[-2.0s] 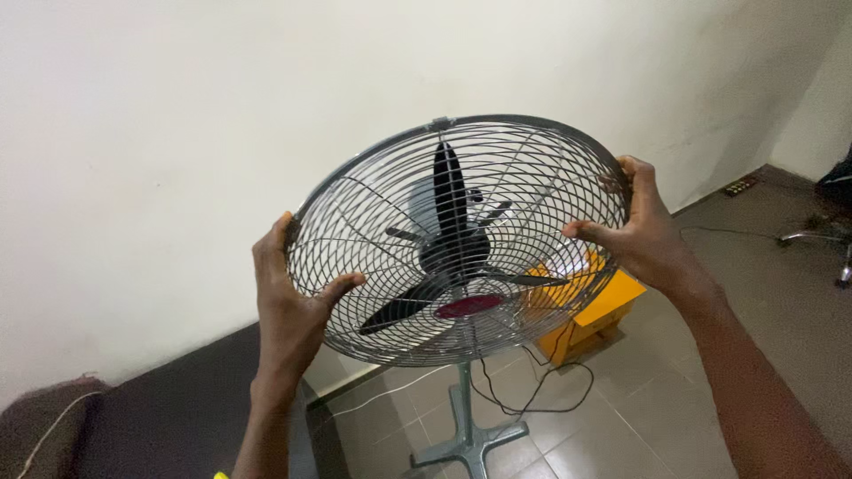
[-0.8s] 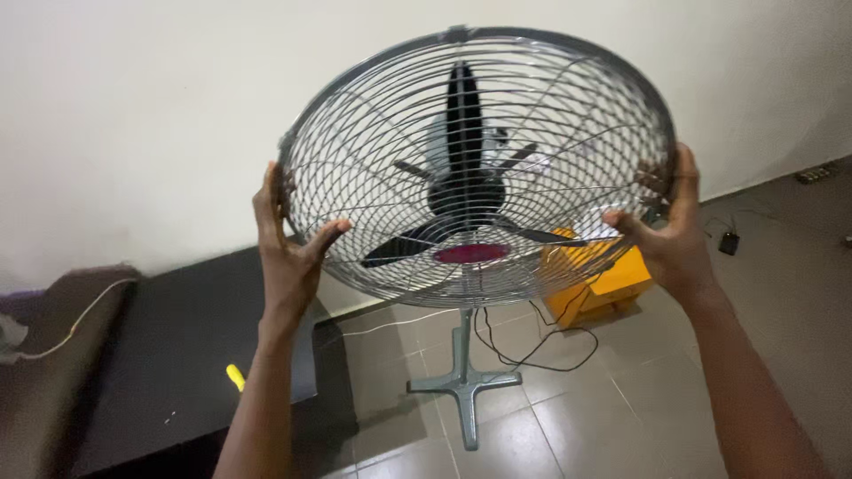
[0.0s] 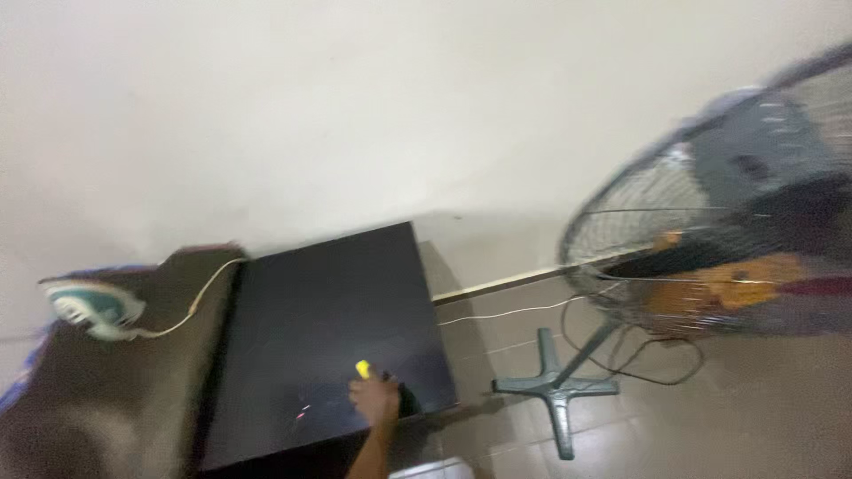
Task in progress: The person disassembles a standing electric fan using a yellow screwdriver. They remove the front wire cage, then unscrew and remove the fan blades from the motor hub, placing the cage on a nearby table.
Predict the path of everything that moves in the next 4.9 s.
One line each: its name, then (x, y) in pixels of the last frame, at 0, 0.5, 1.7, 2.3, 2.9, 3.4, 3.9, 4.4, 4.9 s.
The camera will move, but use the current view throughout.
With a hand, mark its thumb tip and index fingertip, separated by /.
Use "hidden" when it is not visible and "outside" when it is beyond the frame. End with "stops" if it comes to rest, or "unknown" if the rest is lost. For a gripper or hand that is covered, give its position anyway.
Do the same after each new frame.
grey standing fan with wire cage: (772, 226) (772, 226) (772, 226) (772, 226) (708, 207) (703, 228) (707, 236) stops
yellow screwdriver: (366, 373) (363, 372) outside outside outside outside outside outside outside
left hand: (395, 383)/(374, 376) (382, 383)/(375, 373) outside/(835, 437) outside outside outside outside outside outside
right hand: (759, 358)/(799, 332) (657, 391)/(670, 377) (827, 463)/(802, 441) outside outside outside outside outside outside

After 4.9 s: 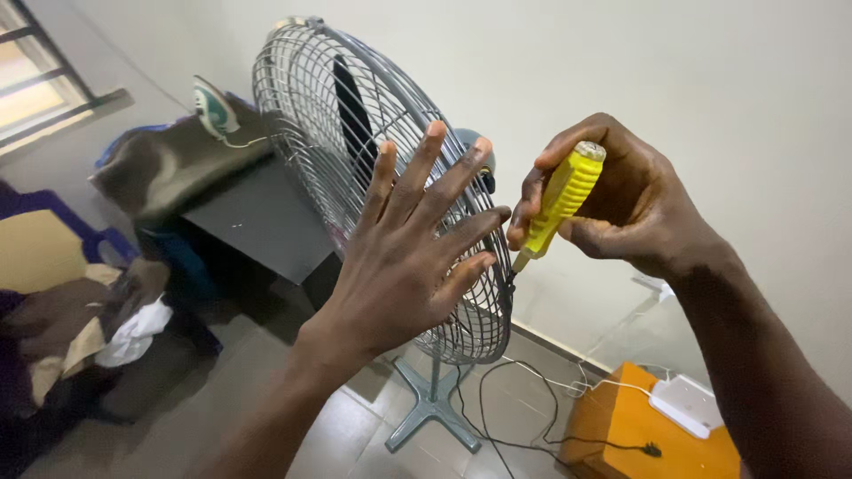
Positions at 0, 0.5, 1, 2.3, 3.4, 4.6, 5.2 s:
yellow screwdriver: (559, 204) (529, 180) (513, 180) (504, 201) (509, 201) (495, 222) (552, 279)
left hand: (491, 262)/(490, 226) (433, 285)/(348, 223) (469, 337)/(367, 314) (502, 311)/(463, 273) (503, 317)/(471, 274) (508, 311)/(468, 269) (512, 315)/(474, 275)
right hand: (565, 230)/(541, 168) (533, 202)/(512, 149) (526, 197)/(496, 149) (501, 221)/(476, 188) (503, 212)/(485, 182) (488, 242)/(468, 211) (544, 305)/(529, 262)

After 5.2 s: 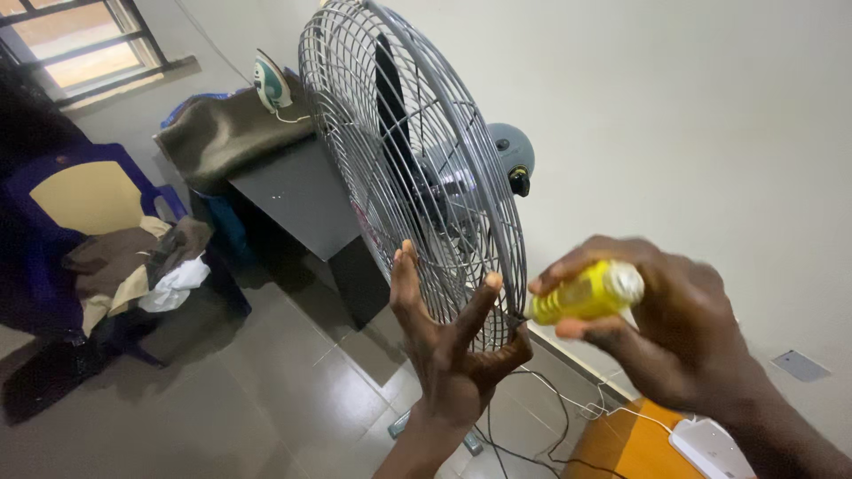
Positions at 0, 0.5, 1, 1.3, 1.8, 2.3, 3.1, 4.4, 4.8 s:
grey standing fan with wire cage: (422, 190) (428, 190) (428, 191) (430, 191) (426, 188) (421, 190) (444, 186) (403, 125) (403, 125)
yellow screwdriver: (580, 294) (598, 292) (644, 368) (641, 379) (624, 306) (647, 400) (711, 345) (284, 96) (295, 62)
left hand: (531, 325)/(498, 277) (552, 338)/(523, 274) (554, 342)/(524, 273) (553, 343)/(522, 274) (551, 338)/(520, 269) (557, 346)/(533, 283) (522, 334)/(497, 260) (305, 109)/(301, 78) (307, 66)/(325, 71)
right hand: (568, 320)/(559, 273) (584, 320)/(583, 269) (613, 380)/(634, 336) (620, 404)/(645, 367) (616, 329)/(603, 272) (623, 403)/(653, 375) (711, 362)/(740, 316) (265, 96)/(273, 53) (261, 59)/(271, 40)

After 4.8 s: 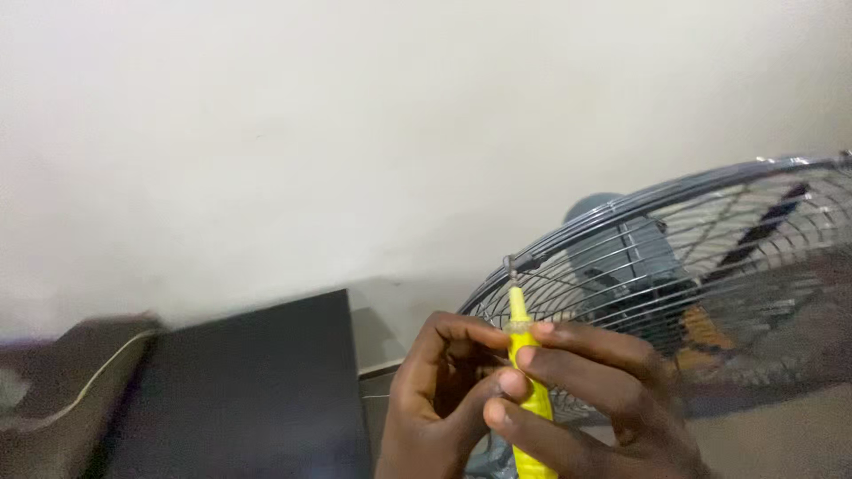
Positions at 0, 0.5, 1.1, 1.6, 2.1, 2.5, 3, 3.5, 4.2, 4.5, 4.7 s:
grey standing fan with wire cage: (672, 299) (672, 299) (704, 345) (695, 335) stops
yellow screwdriver: (528, 386) (457, 333) (476, 340) (486, 341) (470, 337) (467, 341) (471, 334) (478, 329) (479, 316) stops
left hand: (507, 368)/(496, 343) (447, 342)/(465, 319) (491, 355)/(491, 312) (502, 365)/(496, 318) (482, 345)/(488, 306) (490, 346)/(491, 317) (497, 347)/(503, 308) (516, 347)/(495, 312) (518, 327)/(489, 307) stops
right hand: (511, 451)/(494, 404) (640, 395)/(673, 328) (771, 269)/(843, 182) (749, 274)/(812, 198) (762, 274)/(808, 202) (766, 270)/(811, 199) (764, 278)/(813, 197) (752, 282)/(826, 201) (751, 270)/(816, 200) (750, 271)/(811, 201) (753, 277)/(816, 205)

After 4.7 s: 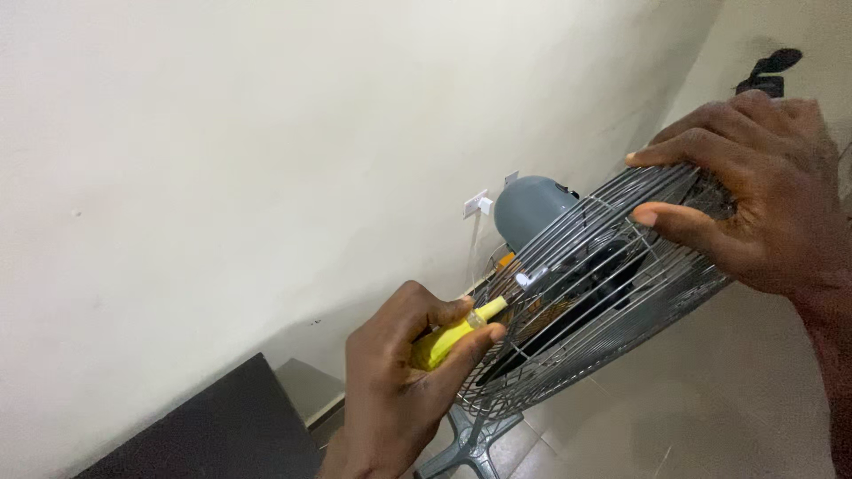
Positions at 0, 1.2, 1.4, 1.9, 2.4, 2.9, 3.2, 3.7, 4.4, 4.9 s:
grey standing fan with wire cage: (603, 275) (604, 280) (599, 278) (605, 280) (597, 279) (600, 281) (590, 285) (584, 284) (577, 279) (580, 291)
yellow screwdriver: (455, 335) (471, 321) (476, 306) (471, 313) (508, 275) (429, 327) (409, 373) (419, 431) (451, 418) (451, 406)
left hand: (497, 337)/(465, 328) (514, 326)/(481, 305) (514, 319)/(484, 306) (499, 332)/(484, 309) (530, 298)/(508, 285) (453, 344)/(438, 307) (419, 380)/(414, 348) (426, 433)/(426, 417) (457, 419)/(455, 401) (457, 411)/(456, 388)
right hand: (633, 227)/(649, 165) (629, 229)/(645, 167) (629, 224)/(647, 162) (627, 228)/(641, 166) (626, 223)/(645, 162) (630, 215)/(645, 156) (639, 204)/(654, 155) (685, 207)/(678, 176) (658, 200)/(681, 168) (661, 212)/(690, 174)

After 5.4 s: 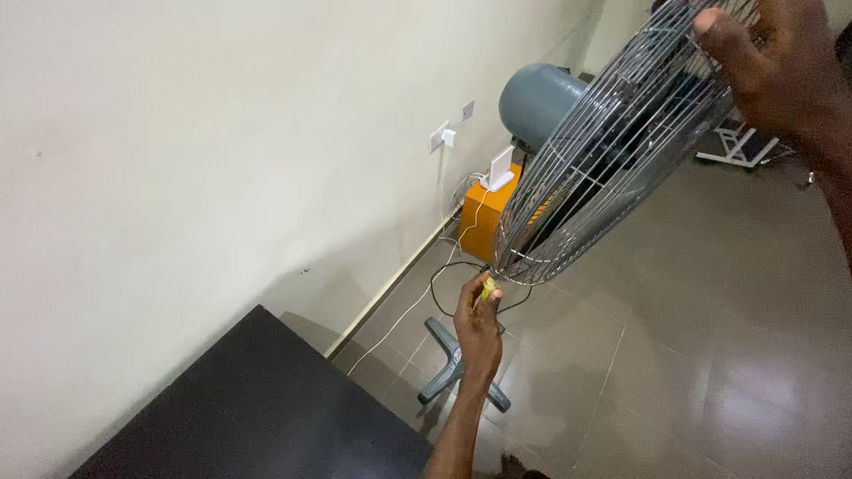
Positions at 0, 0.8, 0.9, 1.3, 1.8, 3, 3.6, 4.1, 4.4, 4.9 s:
grey standing fan with wire cage: (612, 144) (611, 142) (609, 141) (611, 143) (608, 142) (613, 139) (606, 139) (600, 142) (610, 134) (554, 148)
yellow screwdriver: (486, 291) (489, 289) (487, 288) (483, 296) (486, 292) (487, 293) (479, 290) (500, 327) (541, 328) (615, 301)
left hand: (496, 292)/(491, 277) (497, 294)/(491, 276) (493, 296)/(492, 276) (487, 303)/(487, 281) (492, 297)/(492, 277) (491, 302)/(491, 282) (485, 299)/(481, 279) (505, 331)/(504, 317) (545, 324)/(542, 315) (616, 300)/(605, 293)
right hand: (698, 36)/(715, 12) (692, 46)/outside (687, 45)/outside (695, 50)/outside (691, 43)/(705, 0) (681, 49)/(702, 10) (689, 49)/outside (672, 47)/outside (701, 108)/(737, 30) (628, 308)/(604, 294)

